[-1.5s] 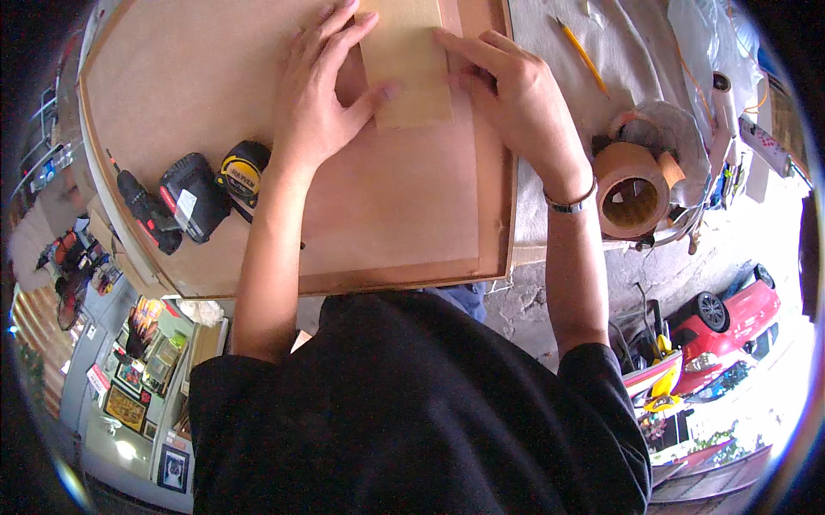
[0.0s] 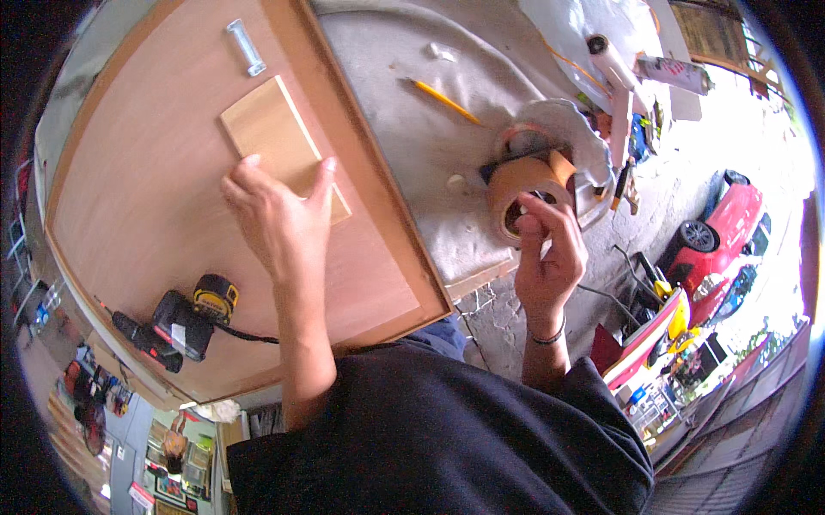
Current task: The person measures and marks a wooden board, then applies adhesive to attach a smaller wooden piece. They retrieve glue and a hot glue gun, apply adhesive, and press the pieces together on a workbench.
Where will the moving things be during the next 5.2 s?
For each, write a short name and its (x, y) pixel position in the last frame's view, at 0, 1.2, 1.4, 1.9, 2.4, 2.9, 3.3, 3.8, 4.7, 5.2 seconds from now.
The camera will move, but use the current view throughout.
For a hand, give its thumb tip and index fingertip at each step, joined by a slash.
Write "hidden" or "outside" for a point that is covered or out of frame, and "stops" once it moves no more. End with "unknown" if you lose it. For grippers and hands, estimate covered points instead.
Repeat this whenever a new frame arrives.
small rectangular plywood piece: (285, 151) (192, 215) (187, 200) (184, 199) (184, 190) stops
white plastic bag: (586, 32) (586, 32) (586, 32) (586, 32) (586, 32) (578, 17) (676, 52) (680, 151) (644, 28) (644, 28)
pink hair dryer: (620, 80) (620, 80) (620, 80) (620, 80) (620, 80) (658, 106) (661, 118) (661, 92) (650, 109) (669, 128)
left hand: (326, 164)/(256, 158) (158, 255)/(185, 195) (132, 247)/(169, 203) (147, 186)/(131, 182) (561, 6)/outside outside (667, 49)/(682, 35) (677, 245)/(679, 239) (522, 198)/(518, 180) (385, 298)/(385, 289)
right hand: (525, 214)/(523, 198) (666, 147)/(660, 141) (675, 138)/(671, 132) (675, 159)/(671, 154) (622, 165)/(619, 162) (626, 161)/(632, 151) (630, 162)/(637, 159) (656, 200)/(658, 198) (611, 120)/(622, 101) (626, 241)/(627, 231)

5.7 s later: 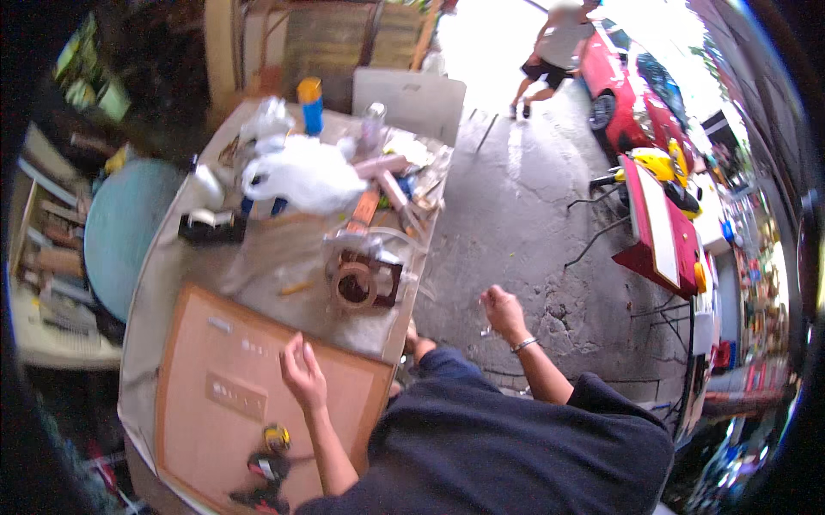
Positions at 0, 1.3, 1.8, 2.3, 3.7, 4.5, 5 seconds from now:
small translucent glue bottle: hidden hidden (419, 297) (376, 360) (279, 353) (256, 338) (256, 339)
left hand: (307, 347)/(301, 339) (404, 292)/(400, 284) (432, 297)/(413, 285) (394, 347)/(373, 345) (273, 356)/(272, 351) (334, 423)/(325, 420) (335, 420)/(325, 416)
right hand: (484, 294)/(492, 298) (409, 269)/(399, 261) (427, 287)/(427, 280) (370, 343)/(375, 330) (288, 354)/(279, 342) (260, 340)/(249, 332) (259, 340)/(248, 333)

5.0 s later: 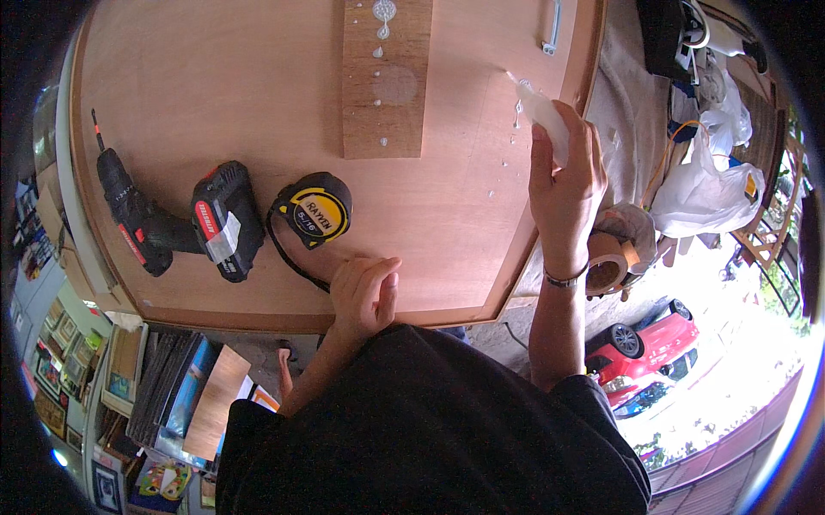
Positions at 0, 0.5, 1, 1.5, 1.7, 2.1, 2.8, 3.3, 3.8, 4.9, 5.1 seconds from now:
small translucent glue bottle: (544, 120) (540, 130) (527, 165) (516, 203) (512, 217) (554, 200) (572, 148) (554, 190) (533, 235) (602, 271) (617, 289)
left hand: (391, 273)/(393, 259) (391, 271)/(393, 257) (390, 271)/(393, 258) (388, 270)/(392, 259) (388, 270)/(392, 256) (387, 270)/(390, 257) (386, 269)/(388, 257) (385, 270)/(387, 257) (383, 270)/(386, 256) (589, 274)/(580, 248) (601, 290)/(601, 264)
right hand: (542, 128)/(558, 106) (538, 142)/(554, 118) (525, 175)/(543, 149) (511, 217)/(529, 191) (507, 231)/(525, 204) (545, 207)/(559, 187) (565, 149)/(582, 131) (548, 196)/(564, 177) (524, 243)/(544, 222) (598, 275)/(605, 240) (620, 272)/(625, 254)

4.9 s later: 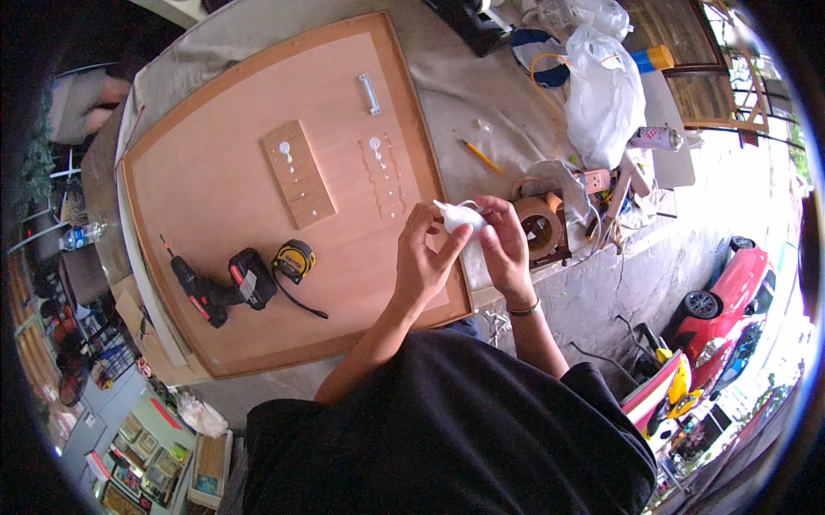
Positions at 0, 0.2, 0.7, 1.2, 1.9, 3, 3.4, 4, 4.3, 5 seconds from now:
small rectangular plywood piece: (299, 175) (299, 175) (299, 175) (299, 175) (299, 175) (381, 207) (403, 191) (394, 192) stops
small translucent glue bottle: (463, 220) (480, 226) (541, 247) (550, 249) (515, 109) (517, 100) stops
left hand: (469, 230)/(455, 217) (488, 237)/(477, 218) (545, 259)/(542, 228) (556, 258)/(552, 233) (398, 157)/(341, 162) (379, 239)/(370, 189) (366, 203)/(331, 147) (359, 200)/(384, 178) (358, 197)/(381, 174) (360, 203)/(383, 175)
right hand: (479, 227)/(479, 201) (511, 217)/(511, 201) (583, 226)/(588, 221) (591, 230)/(590, 227) (509, 117)/(515, 112) (394, 286)/(413, 225) (392, 257)/(432, 223) (385, 246)/(427, 219) stops

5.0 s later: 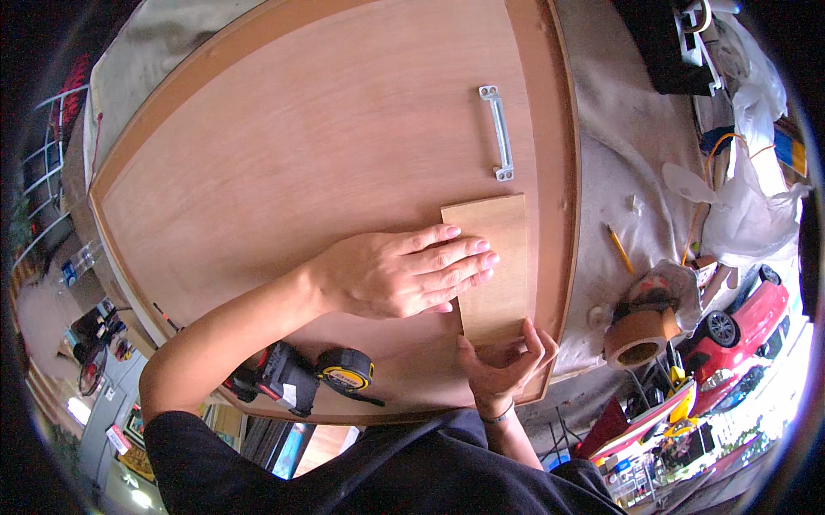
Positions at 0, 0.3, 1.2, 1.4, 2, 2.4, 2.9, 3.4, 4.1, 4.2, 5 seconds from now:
small rectangular plywood piece: (490, 268) (485, 264) (454, 247) (447, 245) (449, 244) (452, 239) (471, 236) (477, 218) stops
left hand: (444, 301)/(487, 270) (444, 299)/(484, 267) (437, 290)/(469, 257) (436, 286)/(467, 254) (441, 287)/(468, 253) (457, 306)/(476, 255) (462, 305)/(480, 250) (460, 293)/(474, 226) (460, 278)/(468, 205) (461, 278)/(469, 204) (460, 281)/(455, 196)
right hand: (464, 340)/(530, 320) (463, 340)/(527, 320) (450, 332)/(518, 314) (447, 331)/(517, 313) (444, 348)/(523, 327) (449, 337)/(513, 318) (503, 299)/(539, 279) (482, 180)/(532, 144) (496, 281)/(550, 239) (498, 281)/(564, 234) (500, 274)/(503, 207)

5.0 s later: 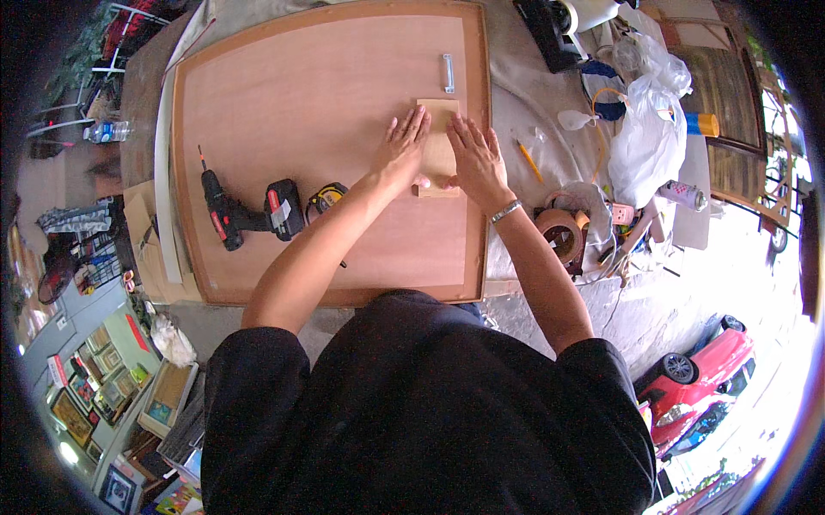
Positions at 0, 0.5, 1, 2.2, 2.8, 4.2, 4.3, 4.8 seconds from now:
small translucent glue bottle: (575, 120) (575, 120) (575, 120) (575, 120) (561, 113) (552, 121) (549, 121) hidden
right hand: (448, 180)/(451, 124) (449, 176)/(451, 126) (454, 165)/(456, 129) (538, 234)/(543, 236) (545, 119)/(561, 112) (540, 124)/(553, 124) (539, 124)/(551, 124) (553, 115)/(565, 120)

